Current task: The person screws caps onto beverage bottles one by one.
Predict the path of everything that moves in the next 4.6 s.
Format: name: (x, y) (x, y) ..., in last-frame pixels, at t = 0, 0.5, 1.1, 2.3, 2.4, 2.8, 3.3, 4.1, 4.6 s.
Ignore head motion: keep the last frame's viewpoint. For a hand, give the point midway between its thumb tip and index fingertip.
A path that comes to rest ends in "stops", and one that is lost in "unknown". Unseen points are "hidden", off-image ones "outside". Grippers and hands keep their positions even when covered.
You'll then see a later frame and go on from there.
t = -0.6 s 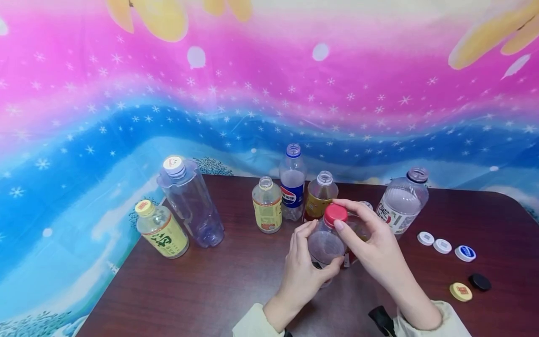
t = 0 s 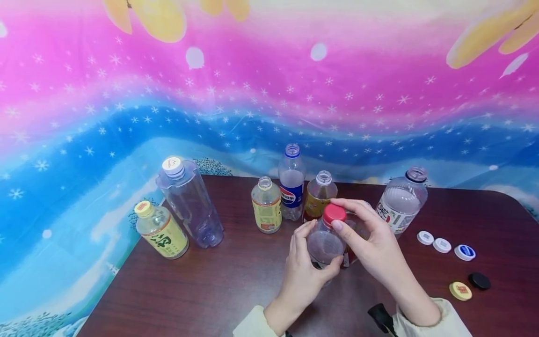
clear water bottle with red and white label: (324, 247) (324, 248) (276, 236) (234, 203) stops
red bottle cap: (334, 213) (333, 216) (271, 196) (226, 172) (226, 172) (226, 168) stops
yellow bottle cap with red print: (460, 290) (460, 290) (460, 290) (460, 290) (460, 290) (462, 289) (464, 293) (449, 275) (434, 274)
left hand: (332, 240) (326, 246) (275, 233) (232, 203) (232, 202) (231, 200) (231, 200) (257, 199) (270, 198)
right hand: (335, 212) (333, 214) (380, 206) (450, 276) (451, 281) (455, 289) (457, 295) (442, 272) (424, 267)

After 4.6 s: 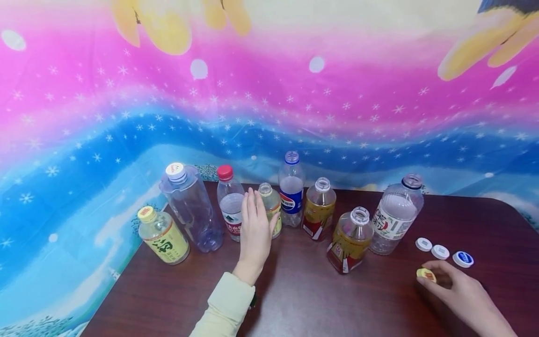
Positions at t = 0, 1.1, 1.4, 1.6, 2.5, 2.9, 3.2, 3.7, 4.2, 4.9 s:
small bottle with pale yellow label: (270, 211) (273, 221) (291, 238) (307, 250) (332, 263) stops
yellow bottle cap with red print: (426, 275) (424, 257) (415, 245) (400, 243) (339, 241) stops
left hand: (270, 203) (275, 214) (291, 230) (309, 243) (337, 266) stops
right hand: (423, 273) (423, 256) (413, 245) (397, 243) (336, 242) stops

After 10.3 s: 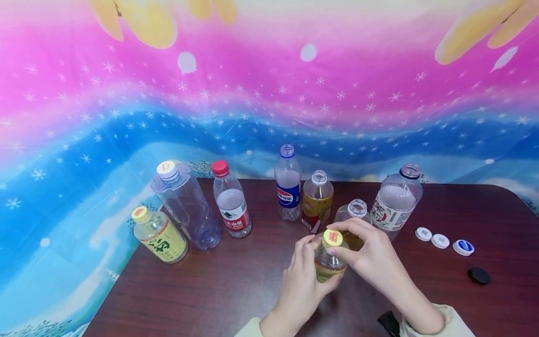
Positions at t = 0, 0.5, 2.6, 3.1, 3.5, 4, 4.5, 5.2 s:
small bottle with pale yellow label: (328, 260) (330, 266) (257, 223) (256, 221) (255, 222) (242, 223) stops
yellow bottle cap with red print: (332, 238) (331, 239) (256, 196) stops
white bottle cap with blue top: (463, 246) (463, 246) hidden hidden hidden (463, 236) (455, 232) (444, 229)
left hand: (334, 259) (334, 257) (262, 213) (261, 214) (259, 214) (255, 206) (277, 169) (290, 167)

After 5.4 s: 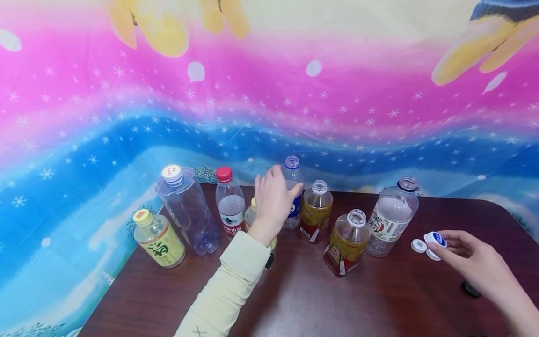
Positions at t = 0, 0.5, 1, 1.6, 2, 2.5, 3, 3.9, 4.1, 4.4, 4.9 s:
Pepsi bottle with blue label: (292, 193) (288, 188) (290, 190) (303, 218) (316, 241) (318, 245) stops
white bottle cap with blue top: (435, 240) (439, 232) (429, 222) (404, 215) (386, 216) (344, 212) (325, 212) stops
left hand: (293, 176) (291, 170) (294, 176) (309, 202) (324, 230) (326, 233) stops
right hand: (439, 240) (440, 232) (430, 221) (405, 216) (385, 216) (344, 211) (325, 211) stops

